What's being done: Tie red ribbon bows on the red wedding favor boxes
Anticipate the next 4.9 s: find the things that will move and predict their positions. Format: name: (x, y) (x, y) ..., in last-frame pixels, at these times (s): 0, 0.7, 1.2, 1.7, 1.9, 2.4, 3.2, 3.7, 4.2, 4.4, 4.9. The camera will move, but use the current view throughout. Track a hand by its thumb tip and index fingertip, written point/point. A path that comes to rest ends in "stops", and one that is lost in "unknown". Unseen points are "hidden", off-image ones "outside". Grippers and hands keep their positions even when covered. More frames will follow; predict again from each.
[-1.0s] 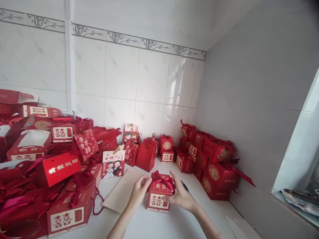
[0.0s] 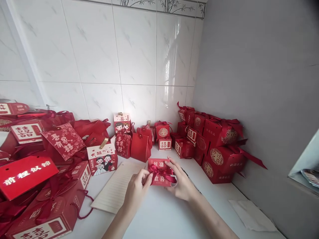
red wedding favor box: (160, 173) (162, 173) (158, 177) (160, 176) (161, 176) (162, 176) (159, 178) (156, 182) (154, 176) (151, 173) (157, 174)
red satin ribbon: (160, 172) (161, 171) (158, 177) (160, 175) (161, 175) (161, 175) (160, 176) (157, 181) (155, 173) (152, 170) (155, 171)
left hand: (151, 175)/(150, 179) (145, 187)/(145, 191) (150, 172)/(148, 177) (151, 172)/(148, 180) (151, 171)/(148, 180) (151, 170)/(148, 179) (152, 173)/(150, 161) (154, 177)/(146, 163) (154, 173)/(140, 166) (150, 169)/(137, 169) (151, 170)/(143, 173)
right hand: (168, 186)/(165, 164) (168, 185)/(166, 161) (164, 190)/(163, 168) (169, 169)/(172, 177) (169, 167)/(173, 176) (170, 165)/(175, 175) (170, 167)/(172, 177) (168, 170)/(170, 180) (174, 174)/(171, 177) (150, 204)/(151, 209) (145, 201)/(141, 201)

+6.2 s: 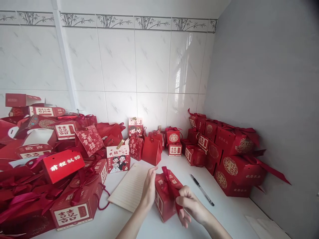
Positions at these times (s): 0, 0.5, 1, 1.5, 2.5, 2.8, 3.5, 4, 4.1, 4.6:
red wedding favor box: (167, 195) (168, 197) (170, 201) (168, 192) (166, 192) (170, 193) (171, 196) (168, 204) stops
red satin ribbon: (169, 184) (171, 182) (170, 186) (168, 178) (166, 177) (168, 178) (170, 184) (167, 190) stops
left hand: (153, 169)/(157, 169) (162, 174)/(164, 179) (157, 169)/(158, 176) (146, 168)/(145, 170) (119, 165)/(117, 169) (115, 164)/(115, 169) (163, 186)/(157, 193) (157, 188)/(150, 197) (155, 192)/(150, 200) (155, 194)/(151, 200)
right hand: (174, 200)/(181, 217) (189, 176)/(193, 189) (192, 172)/(195, 183) (203, 173)/(208, 182) (220, 170)/(226, 176) (226, 170)/(230, 177) (177, 179)/(182, 189) (181, 191)/(185, 196) (181, 193)/(185, 198) (181, 195)/(185, 198)

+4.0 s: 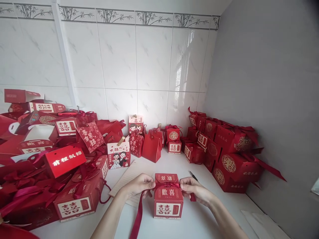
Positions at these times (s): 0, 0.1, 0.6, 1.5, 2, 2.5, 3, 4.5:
red wedding favor box: (168, 197) (168, 197) (168, 198) (167, 220) outside outside outside outside
red satin ribbon: (167, 185) (167, 184) (168, 186) (164, 189) (159, 214) (161, 213) (161, 208) (163, 213)
left hand: (158, 182)/(151, 190) (155, 186)/(150, 193) (156, 188)/(152, 194) (162, 194)/(153, 199) (150, 219)/(143, 226) (157, 202)/(157, 212) (159, 194)/(159, 197) (155, 206)/(160, 214)
right hand: (181, 185)/(185, 191) (181, 187)/(185, 193) (181, 190)/(184, 193) (165, 188)/(161, 194) (163, 209)/(161, 200) (161, 209)/(160, 213) (162, 210)/(170, 200) (175, 216)/(172, 222)

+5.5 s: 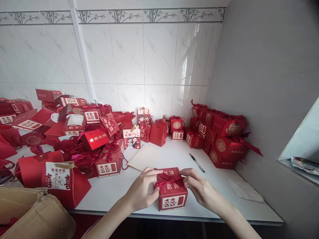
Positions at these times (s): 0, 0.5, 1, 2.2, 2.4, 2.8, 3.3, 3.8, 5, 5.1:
red satin ribbon: (169, 180) (175, 177) (174, 175) (173, 174) (173, 175) (173, 176) (173, 178) (173, 179) (168, 176) (167, 175)
left hand: (157, 186)/(156, 189) (171, 179)/(173, 179) (168, 176)/(169, 179) (169, 177)/(172, 179) (169, 178)/(171, 179) (169, 178)/(171, 178) (169, 177)/(171, 178) (169, 178)/(171, 179) (159, 174)/(154, 183) (159, 174)/(153, 182)
right hand: (190, 183)/(186, 189) (180, 176)/(191, 191) (177, 175)/(183, 185) (175, 166)/(178, 171) (174, 166)/(177, 170) (172, 160)/(174, 161) (165, 170)/(158, 173) (162, 172)/(156, 175) (176, 179)/(180, 181) (177, 178)/(181, 181)

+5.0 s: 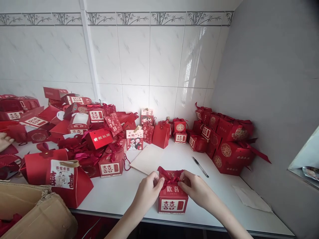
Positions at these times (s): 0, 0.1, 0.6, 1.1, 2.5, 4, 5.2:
red wedding favor box: (173, 194) (173, 193) (173, 193) (172, 193) (159, 197) (162, 198) (165, 201)
red satin ribbon: (171, 179) (171, 178) (172, 179) (172, 182) (160, 186) (164, 185) (165, 188)
left hand: (163, 177)/(158, 185) (163, 177)/(157, 185) (164, 179)/(156, 189) (162, 178)/(153, 187) (155, 178)/(162, 181) (159, 185)/(159, 190) (163, 189)/(163, 190)
right hand: (180, 182)/(184, 185) (182, 182)/(185, 185) (177, 176)/(186, 187) (185, 180)/(191, 191) (167, 205)/(162, 207) (165, 218)/(161, 222) (180, 200)/(186, 223)

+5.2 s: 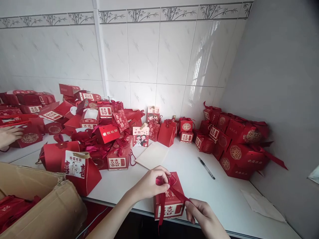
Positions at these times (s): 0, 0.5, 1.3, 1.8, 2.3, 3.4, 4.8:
red wedding favor box: (168, 198) (169, 197) (169, 197) (169, 195) (167, 195) (161, 194) (166, 204)
red satin ribbon: (169, 185) (170, 184) (168, 181) (168, 181) (166, 179) (167, 148) (166, 193)
left hand: (168, 187)/(167, 187) (168, 183)/(168, 180) (161, 175)/(155, 185) (158, 179)/(155, 185) (163, 163)/(157, 170) (169, 135)/(167, 132) (157, 192)/(146, 196)
right hand: (185, 199)/(190, 221) (195, 187)/(198, 200) (174, 174)/(179, 184) (178, 191)/(187, 193) (184, 181)/(189, 194) (177, 140)/(169, 138) (178, 198)/(186, 201)

